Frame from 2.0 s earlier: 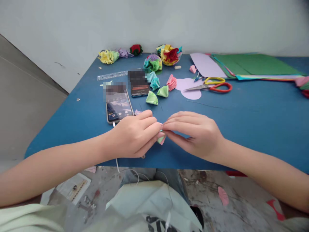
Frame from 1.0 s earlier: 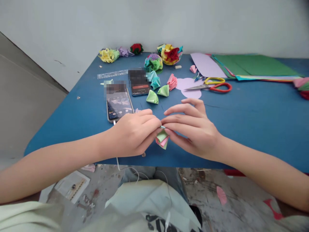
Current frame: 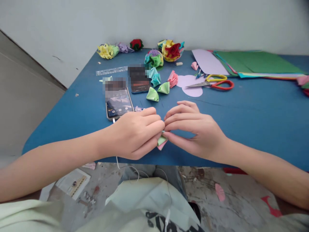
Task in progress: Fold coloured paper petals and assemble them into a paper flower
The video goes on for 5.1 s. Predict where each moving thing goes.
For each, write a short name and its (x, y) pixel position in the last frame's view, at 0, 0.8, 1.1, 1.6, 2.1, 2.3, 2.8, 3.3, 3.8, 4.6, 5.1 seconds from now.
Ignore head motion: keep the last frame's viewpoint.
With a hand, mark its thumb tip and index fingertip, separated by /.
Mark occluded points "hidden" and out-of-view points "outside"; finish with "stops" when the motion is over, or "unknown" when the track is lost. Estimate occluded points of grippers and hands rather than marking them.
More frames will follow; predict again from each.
folded green, pink and blue paper petal bundle: (162, 139) (163, 134) (165, 125) (165, 132) (161, 119) (161, 121) (161, 123) (162, 133) (163, 136) stops
left hand: (161, 136)/(155, 138) (163, 131)/(162, 133) (158, 104)/(160, 110) (168, 126)/(176, 122) (163, 111)/(167, 110) (163, 113)/(167, 112) (162, 112)/(165, 113) (164, 132)/(159, 132) (160, 130)/(159, 136) (159, 132)/(158, 138) (161, 131)/(157, 138)
right hand: (166, 133)/(169, 137) (168, 129)/(167, 133) (175, 122)/(174, 119) (170, 128)/(166, 125) (172, 121)/(168, 111) (169, 123)/(168, 113) (170, 121)/(168, 116) (165, 130)/(164, 127) (171, 129)/(168, 130) (172, 132)/(168, 133) (170, 134)/(166, 131)

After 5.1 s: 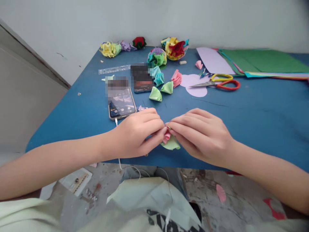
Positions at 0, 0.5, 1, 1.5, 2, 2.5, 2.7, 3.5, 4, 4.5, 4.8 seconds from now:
folded green, pink and blue paper petal bundle: (168, 138) (170, 142) (168, 144) (168, 143) (168, 141) (169, 143) (169, 145) (169, 138) (169, 141) (166, 133) (167, 137)
left hand: (165, 132)/(161, 139) (165, 137)/(161, 143) (164, 140)/(159, 141) (164, 140)/(163, 141) (163, 137)/(156, 139) (164, 139)/(160, 142) (165, 141)/(160, 143) (165, 137)/(158, 138) (165, 142)/(158, 142) (162, 124)/(158, 131) (164, 128)/(160, 137)
right hand: (174, 135)/(169, 132) (176, 136)/(170, 137) (173, 139)/(173, 139) (172, 138)/(174, 137) (174, 138)/(171, 135) (176, 141)/(171, 139) (177, 140)/(172, 140) (173, 137)/(173, 136) (174, 135)/(174, 138) (178, 137)/(170, 127) (173, 139)/(168, 133)

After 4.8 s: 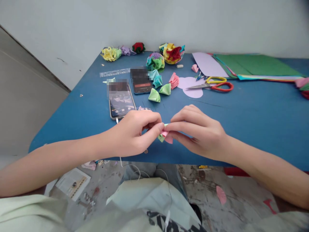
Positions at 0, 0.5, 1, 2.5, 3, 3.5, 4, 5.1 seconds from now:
folded green, pink and blue paper petal bundle: (165, 134) (167, 137) (168, 141) (166, 138) (167, 129) (163, 129) (164, 131) (167, 135)
left hand: (162, 125)/(158, 134) (160, 132)/(162, 132) (162, 135)/(159, 140) (162, 137)/(161, 136) (163, 138)/(164, 139) (161, 118)/(155, 124) (164, 120)/(157, 126) (162, 133)/(162, 136)
right hand: (171, 136)/(166, 130) (170, 133)/(169, 130) (175, 134)/(169, 137) (172, 136)/(169, 137) (168, 135)/(169, 136) (173, 131)/(165, 124) (172, 132)/(170, 127) (170, 136)/(168, 131)

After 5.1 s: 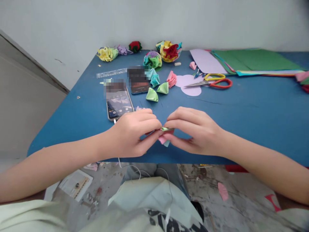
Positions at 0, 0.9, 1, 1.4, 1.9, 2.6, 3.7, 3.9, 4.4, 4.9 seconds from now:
folded green, pink and blue paper petal bundle: (165, 135) (165, 137) (164, 137) (165, 138) (165, 141) (164, 137) (165, 137) (166, 140) (165, 142) (163, 137)
left hand: (160, 133)/(160, 136) (160, 136)/(160, 136) (160, 136)/(160, 134) (161, 136)/(158, 138) (161, 138)/(160, 142) (160, 138)/(157, 139) (160, 135)/(160, 140) (163, 136)/(163, 143) (160, 133)/(160, 141) (162, 124)/(157, 135)
right hand: (168, 136)/(166, 131) (170, 134)/(167, 130) (169, 134)/(167, 130) (172, 135)/(167, 133) (171, 137)/(167, 138) (170, 136)/(166, 136) (167, 134)/(171, 137) (169, 137)/(169, 139) (172, 137)/(166, 133) (169, 135)/(166, 129)

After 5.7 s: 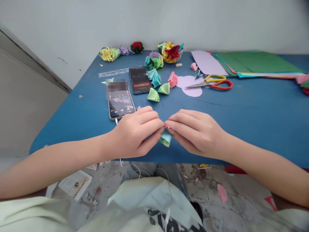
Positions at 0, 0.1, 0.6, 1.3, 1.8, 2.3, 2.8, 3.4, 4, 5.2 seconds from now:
folded green, pink and blue paper petal bundle: (166, 136) (166, 136) (166, 140) (165, 137) (164, 132) (162, 117) (164, 109) (160, 112) (159, 123) (160, 120)
left hand: (160, 132)/(160, 133) (160, 133)/(159, 134) (158, 137)/(155, 139) (161, 136)/(159, 136) (161, 124)/(157, 130) (157, 110)/(149, 121) (152, 112)/(160, 103) (156, 112)/(156, 101) (155, 131)/(170, 115) (154, 127)/(161, 122)
right hand: (173, 132)/(166, 129) (173, 134)/(166, 130) (171, 136)/(167, 135) (170, 135)/(169, 135) (171, 128)/(165, 126) (165, 135)/(161, 108) (172, 118)/(165, 103) (169, 116)/(161, 107) (164, 130)/(160, 124) (170, 129)/(165, 125)

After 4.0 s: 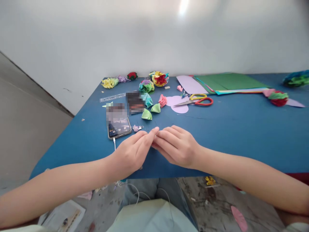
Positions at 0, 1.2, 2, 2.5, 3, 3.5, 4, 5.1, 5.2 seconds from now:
folded green, pink and blue paper petal bundle: (154, 139) (155, 137) (159, 138) (154, 136) (157, 133) (162, 116) stops
left hand: (149, 148)/(159, 133) (149, 144)/(154, 139) (149, 143)/(150, 139) (152, 144)/(150, 143) (152, 142)/(151, 138) (151, 138)/(149, 107) (154, 152)/(167, 140) (137, 122)/(141, 117) (139, 119)/(142, 114)
right hand: (157, 146)/(154, 141) (162, 145)/(157, 142) (159, 140)/(163, 140) (159, 143)/(160, 141) (160, 138)/(159, 136) (171, 116)/(181, 91) (177, 113)/(174, 111) (177, 115)/(172, 113) (177, 115)/(171, 113)

